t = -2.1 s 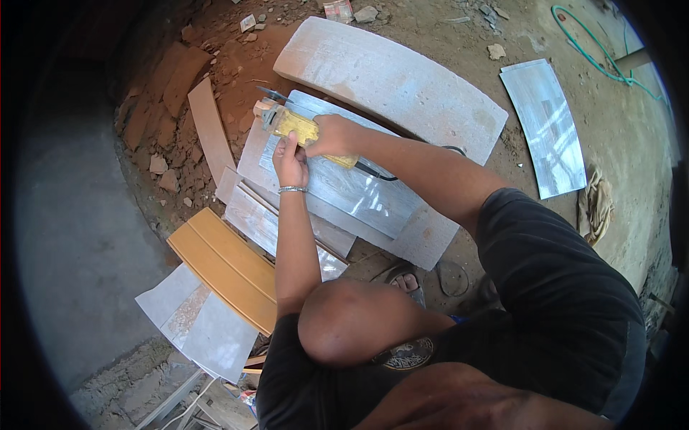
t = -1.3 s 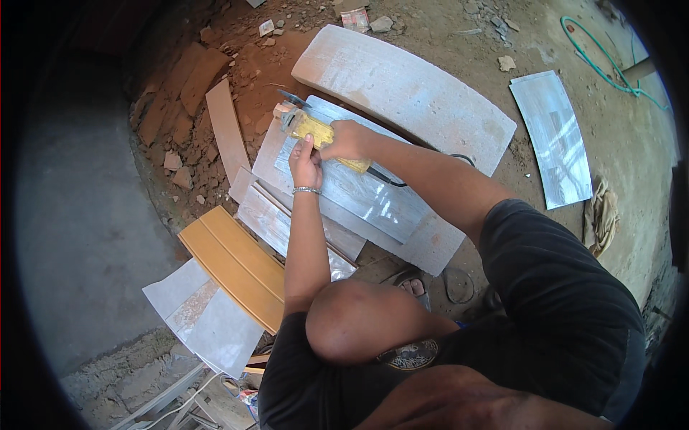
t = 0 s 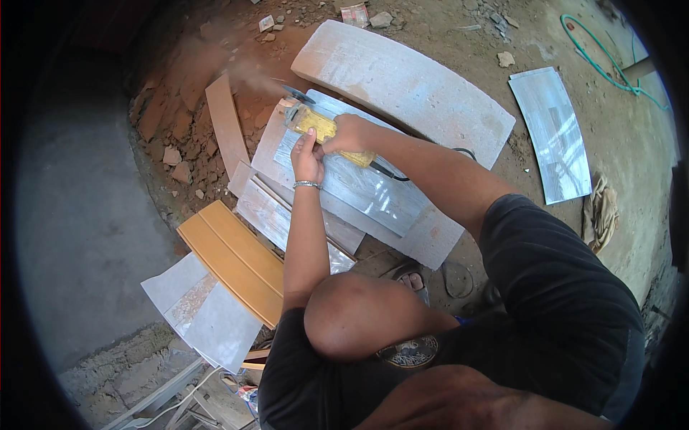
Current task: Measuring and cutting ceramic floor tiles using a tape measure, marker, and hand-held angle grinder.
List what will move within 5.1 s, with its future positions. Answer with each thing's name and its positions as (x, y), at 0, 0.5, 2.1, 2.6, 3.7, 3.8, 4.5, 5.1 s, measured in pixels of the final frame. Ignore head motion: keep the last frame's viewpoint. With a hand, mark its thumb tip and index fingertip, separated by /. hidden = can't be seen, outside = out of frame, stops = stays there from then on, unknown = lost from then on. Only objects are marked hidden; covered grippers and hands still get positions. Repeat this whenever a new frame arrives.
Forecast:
yellow angle grinder: (322, 128) (332, 134) (372, 156) (383, 163) (415, 183) (418, 184) (436, 194) (462, 212)
left hand: (310, 128)/(318, 128) (322, 134)/(328, 136) (366, 199)/(346, 179) (369, 213)/(333, 170) stops
right hand: (326, 153)/(342, 135) (338, 158)/(352, 142) (382, 180)/(389, 161) (395, 188)/(399, 169) (428, 211)/(427, 189) (430, 212)/(429, 191) (448, 223)/(446, 200) (474, 239)/(473, 220)

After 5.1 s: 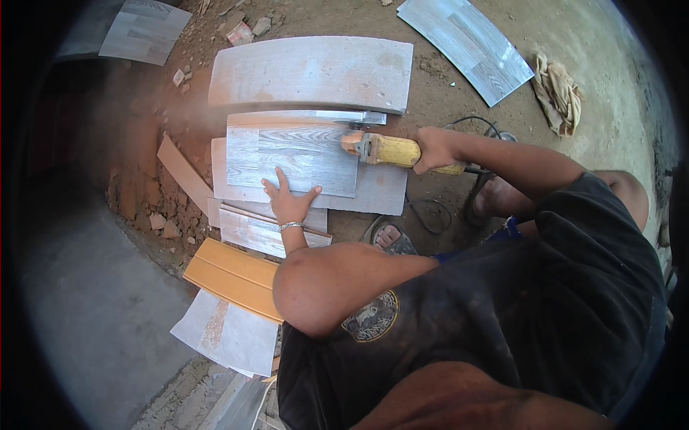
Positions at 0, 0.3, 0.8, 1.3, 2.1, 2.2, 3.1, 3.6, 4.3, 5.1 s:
yellow angle grinder: (398, 152) (414, 147) (257, 134) (249, 141) (253, 140) (252, 140) (258, 140) (273, 142) (277, 141) (293, 141)
left hand: (320, 190)/(275, 167) (322, 188)/(276, 168) (258, 148)/(260, 142) (245, 146)/(247, 145) (249, 147)/(251, 150) (248, 147)/(251, 150) (253, 148)/(260, 144) (270, 148)/(274, 153) (275, 146)/(279, 153) (290, 148)/(293, 149)
right hand: (419, 170)/(415, 154) (437, 169)/(430, 152) (274, 150)/(276, 132) (261, 155)/(268, 136) (264, 155)/(275, 140) (264, 156)/(275, 139) (269, 156)/(280, 141) (286, 160)/(297, 136) (292, 159)/(302, 136) (307, 160)/(316, 137)

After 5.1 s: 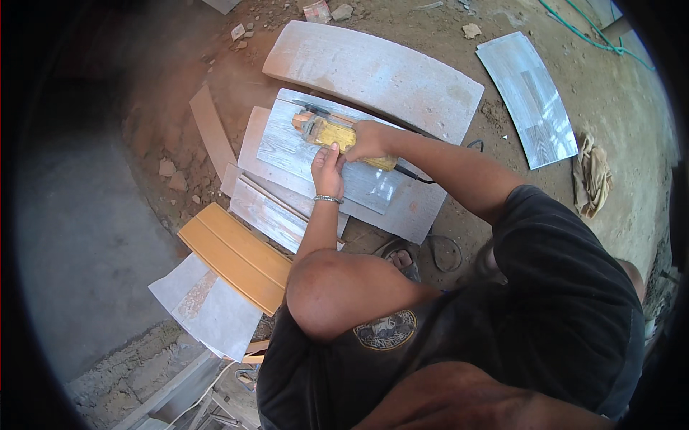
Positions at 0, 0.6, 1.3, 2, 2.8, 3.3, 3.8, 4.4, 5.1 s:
yellow angle grinder: (339, 138) (351, 142) (369, 149) (379, 154) (370, 151) (389, 159) (401, 166) (395, 162) (422, 175)
left hand: (334, 144)/(336, 146) (347, 149)/(347, 154) (365, 156)/(364, 157) (375, 160)/(373, 161) (355, 193)/(323, 169) (362, 195)/(320, 163) stops
right hand: (349, 162)/(362, 141) (363, 166)/(373, 146) (382, 172)/(389, 152) (390, 178)/(396, 159) (384, 174)/(390, 155) (401, 182)/(404, 164) (415, 188)/(414, 169) (406, 185)/(409, 168) (436, 200)/(436, 182)

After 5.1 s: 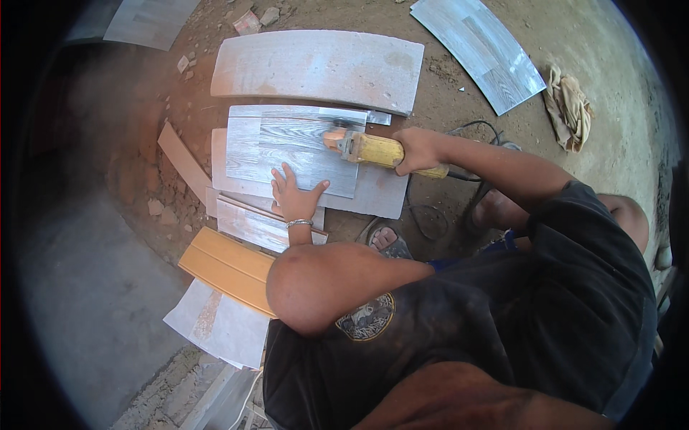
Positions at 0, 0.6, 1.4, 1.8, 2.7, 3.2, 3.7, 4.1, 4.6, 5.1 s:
yellow angle grinder: (381, 150) (364, 148) (396, 153) (372, 150) (397, 154) (379, 151) (387, 153) (365, 140) (280, 126) (269, 128)
right hand: (400, 171)/(399, 153) (380, 166)/(380, 148) (415, 174)/(412, 157) (390, 169)/(391, 151) (416, 176)/(413, 157) (398, 171)/(399, 152) (407, 173)/(407, 156) (383, 161)/(383, 142) (295, 142)/(303, 126) (279, 144)/(289, 127)

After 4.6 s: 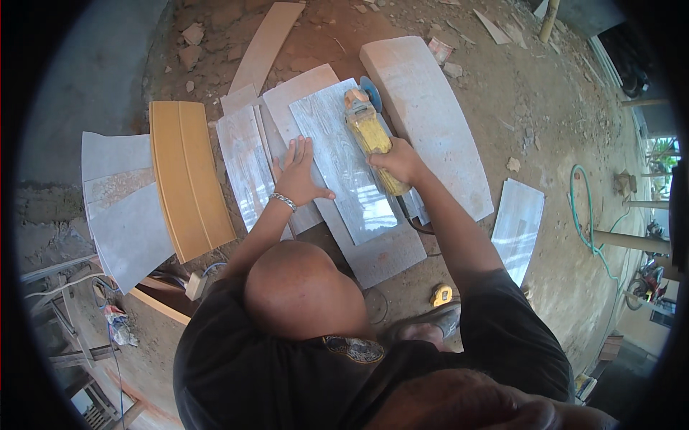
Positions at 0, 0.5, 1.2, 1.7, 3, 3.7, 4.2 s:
yellow angle grinder: (372, 137) (365, 126) (359, 127) (352, 115) (372, 153) (380, 172) (386, 184)
right hand: (371, 162)/(380, 156) (360, 147)/(372, 142) (350, 150)/(362, 151) (343, 137)/(355, 139) (366, 180)/(378, 181) (374, 197)/(385, 197) (380, 209)/(391, 208)

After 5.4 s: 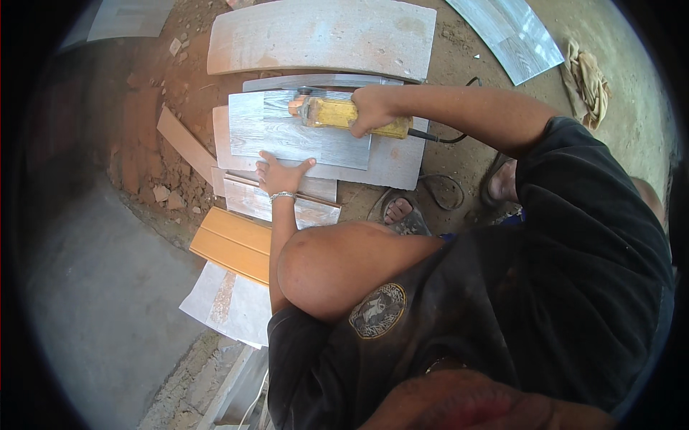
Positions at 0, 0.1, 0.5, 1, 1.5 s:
yellow angle grinder: (342, 114) (344, 114) (350, 114) (361, 115) (362, 115)
right hand: (359, 135)/(371, 116) (361, 136)/(373, 116) (368, 136)/(378, 117) (379, 138)/(390, 121) (380, 139)/(389, 122)

